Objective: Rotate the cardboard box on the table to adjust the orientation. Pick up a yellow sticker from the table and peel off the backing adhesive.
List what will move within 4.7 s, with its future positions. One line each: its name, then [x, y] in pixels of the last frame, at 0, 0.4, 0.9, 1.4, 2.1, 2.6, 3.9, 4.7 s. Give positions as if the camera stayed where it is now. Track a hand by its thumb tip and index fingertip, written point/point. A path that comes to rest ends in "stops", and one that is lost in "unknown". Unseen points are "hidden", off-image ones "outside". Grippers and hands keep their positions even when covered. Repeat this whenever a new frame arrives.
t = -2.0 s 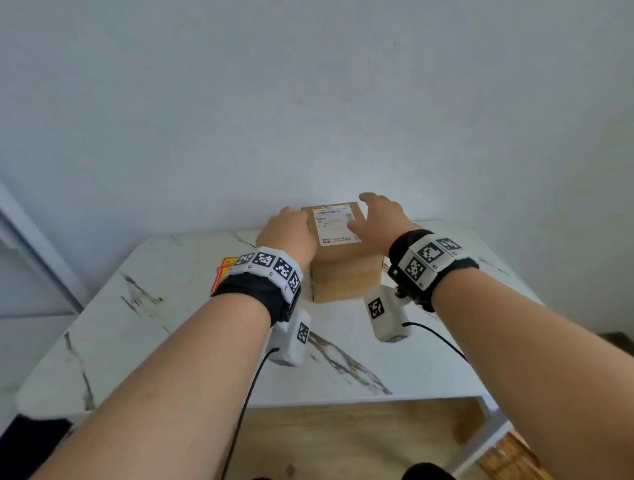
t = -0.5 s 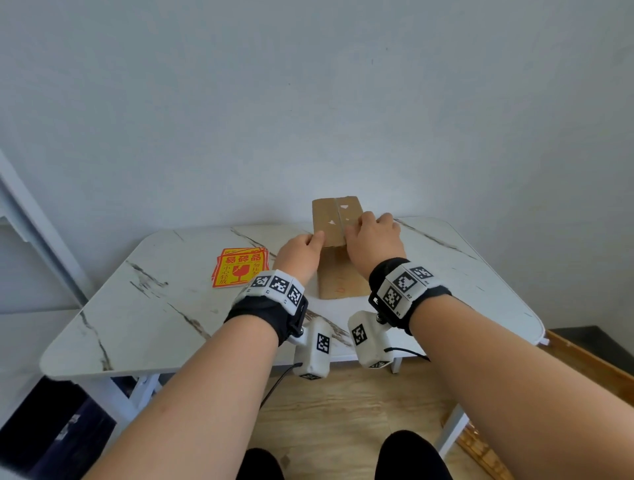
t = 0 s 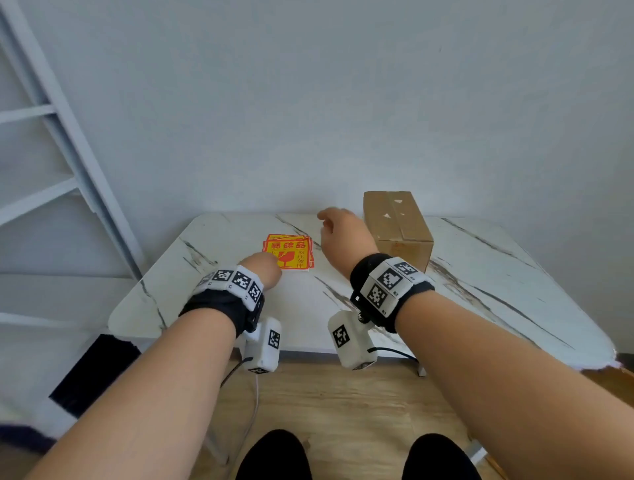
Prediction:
yellow and red fragile sticker: [288, 253] [288, 253] [289, 267] [298, 281] [302, 286] [301, 286] [301, 290] [302, 292]
left hand: [266, 266]/[264, 260] [264, 282]/[273, 279] [277, 284]/[279, 285] [267, 276]/[267, 261] [288, 290]/[287, 301] [287, 292]/[284, 298] [286, 291]/[289, 295] [286, 290]/[289, 295]
right hand: [330, 226]/[319, 215] [318, 269]/[312, 274] [311, 276]/[317, 281] [329, 267]/[316, 258] [314, 299]/[304, 298] [295, 301]/[293, 295] stops

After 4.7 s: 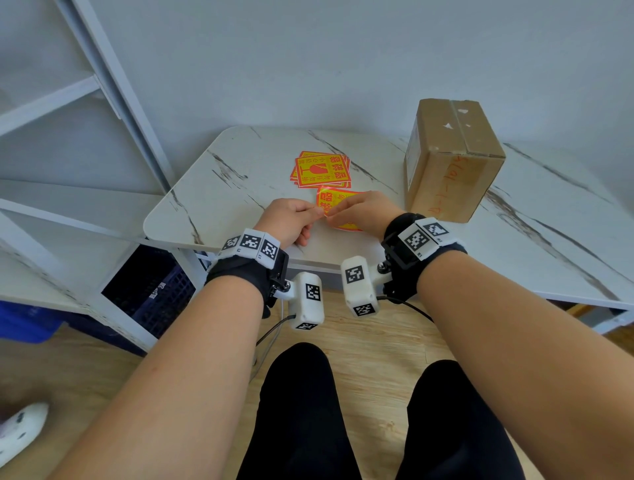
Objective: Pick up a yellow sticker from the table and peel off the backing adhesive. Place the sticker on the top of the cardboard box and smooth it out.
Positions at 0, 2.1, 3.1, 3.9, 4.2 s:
yellow and red fragile sticker: [339, 208] [374, 183] [356, 168] [462, 88] [475, 93]
white sticker backing paper: hidden [308, 200] [327, 184] stops
left hand: [321, 207]/[323, 213] [265, 203]/[263, 197] [328, 159]/[327, 168] [430, 95]/[430, 107] [451, 95]/[435, 96]
right hand: [328, 218]/[327, 215] [388, 159]/[375, 163] [390, 153]/[371, 144] [508, 92]/[490, 84] [518, 97]/[500, 91]

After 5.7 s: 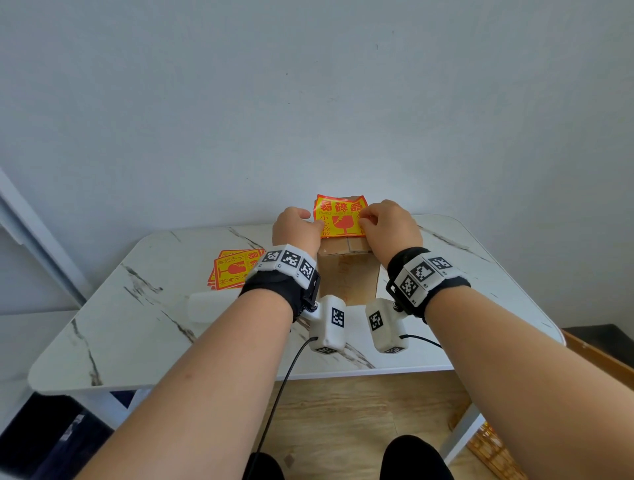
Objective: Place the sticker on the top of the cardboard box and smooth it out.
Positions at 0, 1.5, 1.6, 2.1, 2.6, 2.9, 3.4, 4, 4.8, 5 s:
yellow and red fragile sticker: [341, 217] [343, 229] [342, 230] [341, 230] [343, 229] [344, 235] stops
left hand: [317, 217]/[304, 210] [336, 235]/[335, 232] [331, 236]/[335, 230] [326, 237]/[334, 231] [332, 225]/[331, 237] [340, 228]/[336, 226] [338, 232]/[319, 214] [330, 231]/[321, 214] [329, 230]/[314, 225] [328, 230]/[322, 237]
right hand: [366, 213]/[360, 214] [355, 234]/[358, 229] [362, 234]/[359, 228] [357, 241]/[357, 226] [370, 231]/[350, 223] [359, 224]/[341, 219] [363, 222]/[361, 220] [365, 230]/[345, 212] [371, 229]/[361, 214] [372, 231]/[364, 218]

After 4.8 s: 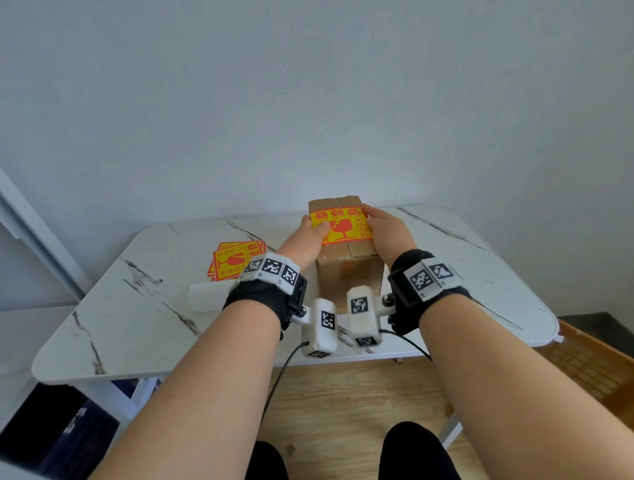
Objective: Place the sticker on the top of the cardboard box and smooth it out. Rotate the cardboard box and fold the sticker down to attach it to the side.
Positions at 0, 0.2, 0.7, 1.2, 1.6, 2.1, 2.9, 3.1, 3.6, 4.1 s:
brown cardboard box: [345, 253] [345, 253] [345, 253] [346, 253] [339, 218] [343, 223] stops
yellow and red fragile sticker: [341, 226] [343, 225] [343, 225] [341, 224] [340, 221] [344, 245] stops
left hand: [328, 219]/[313, 215] [327, 219]/[321, 227] [325, 217]/[310, 205] [327, 216]/[320, 244] [329, 227]/[313, 205] [319, 207]/[313, 169] [326, 221]/[323, 181] [319, 224]/[325, 179] [334, 263]/[318, 184] [317, 213]/[317, 177]
right hand: [369, 218]/[359, 204] [371, 220]/[362, 208] [372, 224]/[365, 216] [372, 223]/[362, 239] [371, 231]/[360, 211] [367, 225]/[376, 218] [374, 216]/[369, 217] [379, 219]/[371, 218] [368, 261]/[359, 252] [376, 254]/[373, 250]

